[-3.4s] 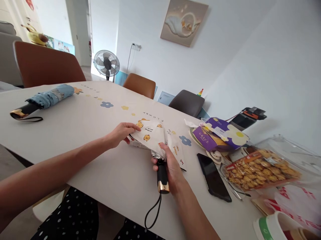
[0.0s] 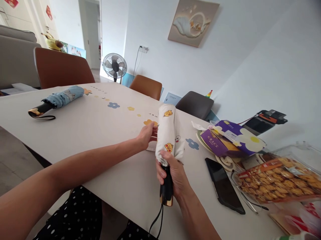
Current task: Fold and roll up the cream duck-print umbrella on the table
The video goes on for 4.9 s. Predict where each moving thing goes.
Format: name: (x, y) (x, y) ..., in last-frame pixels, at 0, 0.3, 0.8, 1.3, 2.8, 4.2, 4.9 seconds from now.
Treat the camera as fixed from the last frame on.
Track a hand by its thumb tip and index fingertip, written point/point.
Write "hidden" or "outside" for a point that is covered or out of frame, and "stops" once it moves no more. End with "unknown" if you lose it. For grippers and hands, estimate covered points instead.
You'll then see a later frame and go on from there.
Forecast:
cream duck-print umbrella: (167, 143) (162, 146) (161, 148) (158, 150) (160, 146) (164, 147) (160, 146)
left hand: (159, 122)/(160, 129) (167, 125)/(167, 129) (164, 129)/(164, 133) (163, 132)/(160, 133) (185, 160)/(188, 164) (146, 126)/(147, 124) (140, 130)/(142, 128)
right hand: (160, 150)/(161, 163) (153, 152)/(155, 163) (155, 149)/(153, 155) (150, 152)/(149, 159) unknown

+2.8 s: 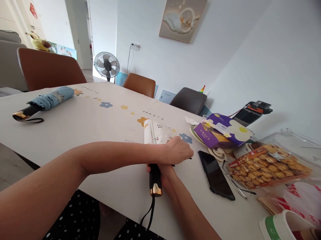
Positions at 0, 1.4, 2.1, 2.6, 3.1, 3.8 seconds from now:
left hand: (178, 153)/(181, 157) (136, 123)/(138, 121) (131, 127)/(133, 126) (129, 127)/(133, 126) (140, 130)/(144, 127) (166, 124)/(165, 128)

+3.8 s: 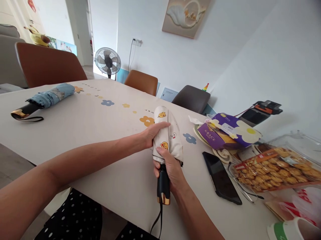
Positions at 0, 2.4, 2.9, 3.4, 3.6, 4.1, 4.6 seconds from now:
cream duck-print umbrella: (164, 143) (152, 138) (150, 137) (148, 136) (154, 156) (152, 154) (152, 154)
left hand: (171, 125)/(170, 129) (174, 158)/(174, 156) (170, 144)/(172, 149) (167, 140)/(171, 144) (168, 134)/(170, 138) (169, 129)/(168, 134) (170, 127)/(166, 132)

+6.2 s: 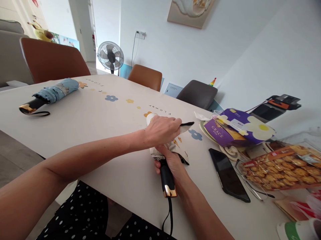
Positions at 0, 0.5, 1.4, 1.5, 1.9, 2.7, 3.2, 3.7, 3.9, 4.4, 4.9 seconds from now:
cream duck-print umbrella: (157, 151) (158, 151) (167, 137) (167, 137) (167, 137) (173, 143) (175, 137) (176, 142) (175, 135) (178, 138) (180, 140)
left hand: (176, 125)/(172, 130) (176, 126)/(171, 131) (160, 116)/(167, 105) (152, 119)/(157, 108) (138, 132)/(145, 121) (174, 133)/(171, 121) (181, 125)/(177, 123) (180, 128)/(180, 117) (197, 166)/(203, 157) (215, 151)/(209, 150) (178, 122)/(178, 107)
right hand: (156, 144)/(158, 149) (156, 144)/(157, 150) (165, 138)/(162, 143) (168, 137)/(163, 144) (163, 142)/(166, 151) (160, 146)/(162, 150) (168, 141)/(166, 140) (165, 142)/(164, 145) (169, 140)/(166, 145) (171, 142)/(169, 146) (166, 144)/(168, 145)

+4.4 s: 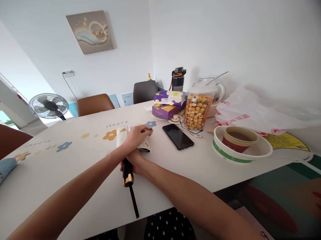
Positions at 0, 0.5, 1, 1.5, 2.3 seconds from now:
cream duck-print umbrella: (124, 141) (124, 141) (122, 141) (121, 141) (96, 146)
left hand: (150, 131)/(150, 132) (108, 132)/(106, 121) (98, 146)/(101, 142) (99, 158)/(103, 159) (88, 142)/(79, 131)
right hand: (122, 147)/(122, 151) (117, 151)/(122, 151) (116, 148)/(121, 150) (120, 141)/(124, 149) (88, 166)/(89, 162)

